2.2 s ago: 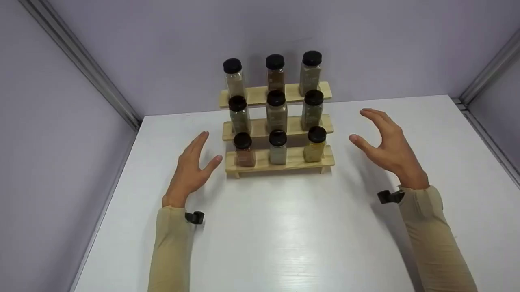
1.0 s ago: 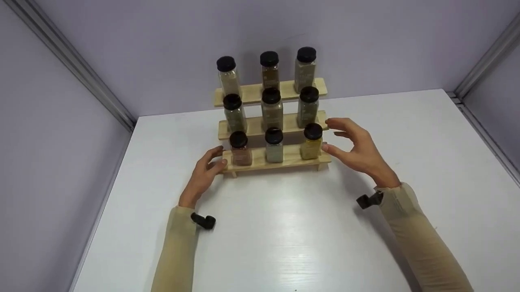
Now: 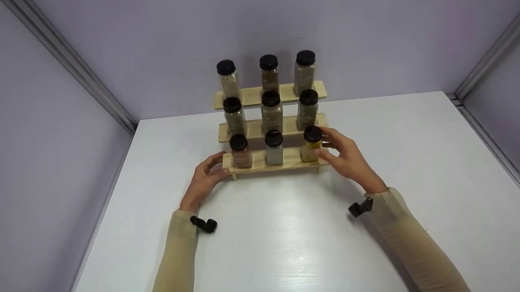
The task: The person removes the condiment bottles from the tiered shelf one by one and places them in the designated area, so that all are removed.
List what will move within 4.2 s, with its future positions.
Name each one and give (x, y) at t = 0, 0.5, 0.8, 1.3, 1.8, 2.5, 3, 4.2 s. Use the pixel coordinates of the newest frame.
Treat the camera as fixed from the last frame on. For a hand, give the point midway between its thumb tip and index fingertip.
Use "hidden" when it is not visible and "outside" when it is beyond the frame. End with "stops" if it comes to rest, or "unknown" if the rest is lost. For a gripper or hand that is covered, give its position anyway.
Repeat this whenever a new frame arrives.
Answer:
yellow spice bottle with black cap: (311, 144) (314, 142) (320, 135) (342, 114) (350, 112) (347, 118) (345, 123) (342, 130)
right hand: (315, 138) (319, 135) (324, 130) (346, 111) (354, 108) (350, 113) (349, 118) (346, 124)

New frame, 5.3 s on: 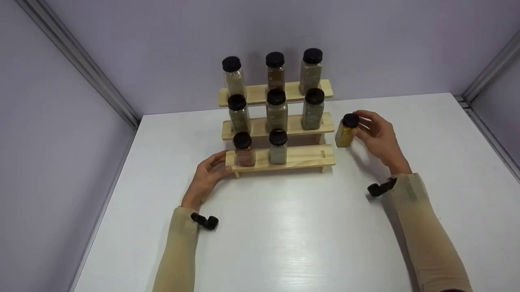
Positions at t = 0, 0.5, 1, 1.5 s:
right hand: (353, 121) (351, 114) (334, 115) (317, 117)

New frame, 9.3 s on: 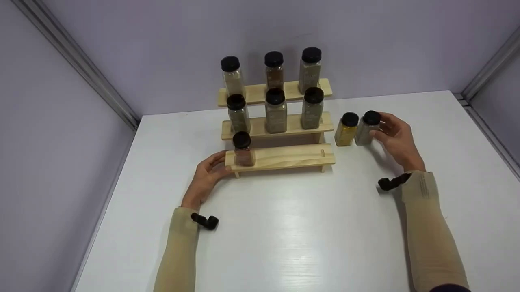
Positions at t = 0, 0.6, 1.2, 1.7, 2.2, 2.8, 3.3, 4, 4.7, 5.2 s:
right hand: (369, 123) (369, 124) (378, 110) (376, 105) (360, 106) (325, 114) (295, 123) (259, 138) (248, 141) (243, 145)

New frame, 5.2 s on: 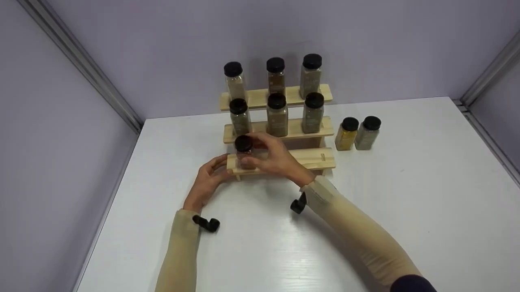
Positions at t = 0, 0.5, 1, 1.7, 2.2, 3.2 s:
red spice bottle with black cap: (245, 152) (245, 152) (249, 151) (272, 150) (283, 151) (325, 142)
right hand: (245, 148) (243, 148) (247, 147) (269, 145) (280, 146) (324, 137)

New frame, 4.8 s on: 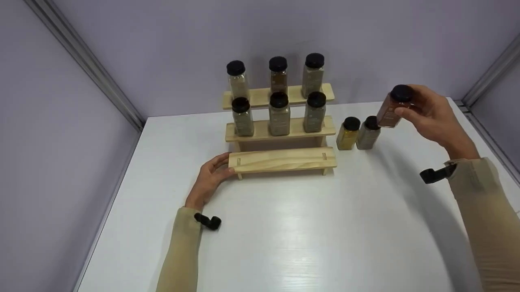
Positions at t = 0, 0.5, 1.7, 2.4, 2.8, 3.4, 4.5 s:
red spice bottle with black cap: (394, 106) (400, 106) (388, 129) (389, 133) stops
right hand: (395, 100) (400, 101) (389, 123) (390, 128) (390, 127) (391, 108) (327, 103)

